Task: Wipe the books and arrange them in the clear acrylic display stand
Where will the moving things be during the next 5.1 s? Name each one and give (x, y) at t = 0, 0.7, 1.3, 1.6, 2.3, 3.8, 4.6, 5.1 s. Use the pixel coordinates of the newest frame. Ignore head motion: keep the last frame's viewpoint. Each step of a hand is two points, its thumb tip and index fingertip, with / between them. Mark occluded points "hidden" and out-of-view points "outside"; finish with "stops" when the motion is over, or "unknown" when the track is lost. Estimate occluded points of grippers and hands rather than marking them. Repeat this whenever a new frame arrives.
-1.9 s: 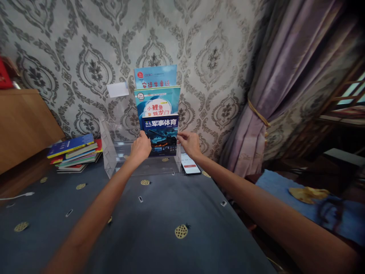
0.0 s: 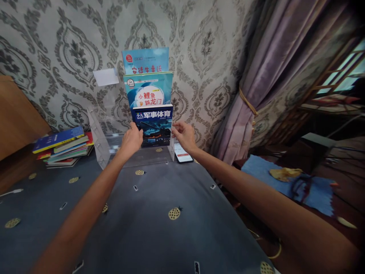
royal blue notice booklet: (59, 139) (59, 139) (60, 136) (64, 136) (61, 138) (102, 198) (156, 200) (156, 201)
left hand: (140, 130)/(136, 127) (141, 134)/(138, 130) (54, 145)/(54, 140) (58, 149)/(61, 140) (46, 151)/(53, 148) (90, 232)/(98, 207) (145, 206)/(147, 207) (144, 199)/(141, 192)
right hand: (172, 129)/(172, 128) (168, 141)/(171, 141) (140, 180)/(143, 181) (140, 179)/(145, 181) (139, 180)/(144, 183) (145, 190)/(141, 191) (145, 196)/(138, 191) (160, 195)/(158, 181)

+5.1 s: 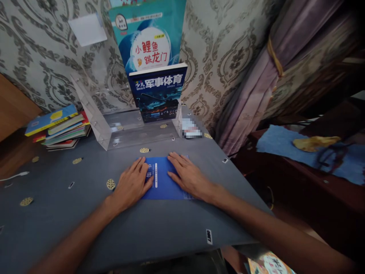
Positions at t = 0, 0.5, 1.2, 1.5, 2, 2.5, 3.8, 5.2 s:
left hand: (151, 177)/(148, 170) (151, 176)/(149, 163) (152, 176)/(152, 166) (153, 178)/(154, 170) (151, 177)/(152, 170) (150, 181)/(161, 174) (158, 200)/(163, 191) (163, 201)/(162, 188)
right hand: (168, 172)/(165, 159) (179, 171)/(177, 158) (161, 189)/(152, 179) (162, 189)/(153, 176) (163, 188)/(158, 171) (173, 178)/(172, 163) (169, 196)/(163, 189) (170, 223)/(163, 206)

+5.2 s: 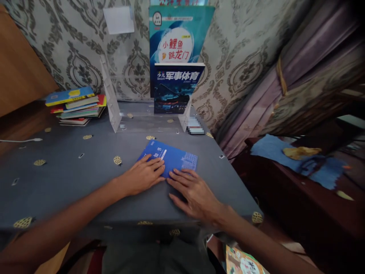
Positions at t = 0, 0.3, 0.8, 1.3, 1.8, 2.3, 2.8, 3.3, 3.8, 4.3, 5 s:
royal blue notice booklet: (168, 161) (173, 165) (167, 171) (172, 171) (172, 171) (172, 172) (170, 168) (169, 168) (169, 170) (168, 169) (171, 171)
left hand: (165, 178)/(165, 169) (161, 173)/(167, 166) (159, 172)/(165, 164) (162, 173)/(162, 162) (158, 171)/(161, 161) (158, 170)/(159, 160) (157, 170)/(159, 160) (173, 195)/(180, 187) (146, 206)/(156, 198) (148, 202)/(155, 199) (160, 162)/(158, 154)
right hand: (169, 195)/(164, 182) (150, 220)/(147, 197) (162, 169)/(155, 168) (156, 153)/(147, 149) (175, 150)/(169, 146) (178, 154)/(173, 149) (191, 184)/(182, 174) (198, 203)/(187, 195) (198, 203)/(186, 194) (157, 179)/(148, 174) (177, 165)/(172, 156)

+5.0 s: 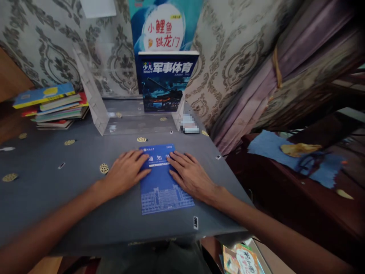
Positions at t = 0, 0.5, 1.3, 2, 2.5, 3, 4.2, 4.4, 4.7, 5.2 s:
royal blue notice booklet: (164, 177) (163, 180) (163, 164) (165, 113) (168, 69) (166, 83) (165, 88) stops
left hand: (151, 169)/(149, 159) (149, 147)/(148, 144) (148, 141)/(145, 137) (149, 119)/(151, 112) (143, 75)/(143, 55) (146, 84)/(147, 78) (144, 87)/(145, 86) (143, 87)/(145, 85) (142, 88)/(144, 82) (144, 89)/(141, 81)
right hand: (170, 170)/(165, 160) (168, 165)/(165, 157) (177, 155)/(172, 148) (184, 116)/(183, 121) (189, 69)/(182, 74) (185, 83)/(179, 82) (183, 93)/(183, 86) (180, 96)/(181, 88) (179, 96)/(179, 95) (178, 97)/(181, 98)

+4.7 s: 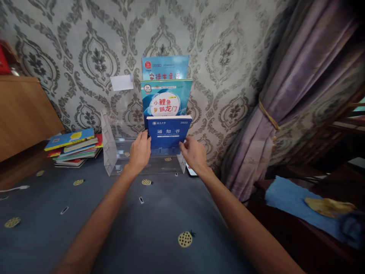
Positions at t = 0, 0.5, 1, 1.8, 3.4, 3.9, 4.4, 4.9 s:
light blue book with yellow patch: (71, 139) (71, 139) (71, 139) (71, 139) (72, 137) (70, 140) (67, 144) (64, 149)
left hand: (149, 137)/(151, 133) (150, 138)/(148, 131) (149, 135)/(149, 137) (149, 137)/(149, 139) (75, 142)/(75, 139) unknown
right hand: (181, 143)/(180, 141) (179, 144)/(182, 144) (184, 137)/(181, 129) (184, 139)/(179, 132) unknown

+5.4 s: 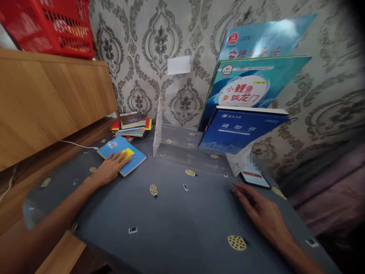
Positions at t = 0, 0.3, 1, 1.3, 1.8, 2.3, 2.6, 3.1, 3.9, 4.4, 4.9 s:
light blue book with yellow patch: (121, 155) (128, 173) (226, 239) (225, 238) (223, 234) (221, 235) (222, 234) (214, 224) (227, 221) (235, 225) (241, 226)
left hand: (114, 167)/(132, 158) (114, 184)/(137, 174) (182, 229)/(224, 249) (183, 204)/(204, 201) (192, 201)/(199, 192) (193, 200)/(199, 192) (200, 216)/(201, 195) (195, 205)/(202, 189) (226, 234)/(228, 217) (234, 231)/(230, 214) (235, 230)/(232, 214)
right hand: (236, 193)/(231, 186) (235, 192)/(230, 186) (227, 201)/(217, 190) (211, 211)/(202, 196) (213, 206)/(208, 188) (218, 204)/(213, 188) (218, 202)/(215, 189) (218, 196)/(220, 187) (252, 185)/(237, 190) (254, 186)/(239, 191) (261, 186)/(244, 192)

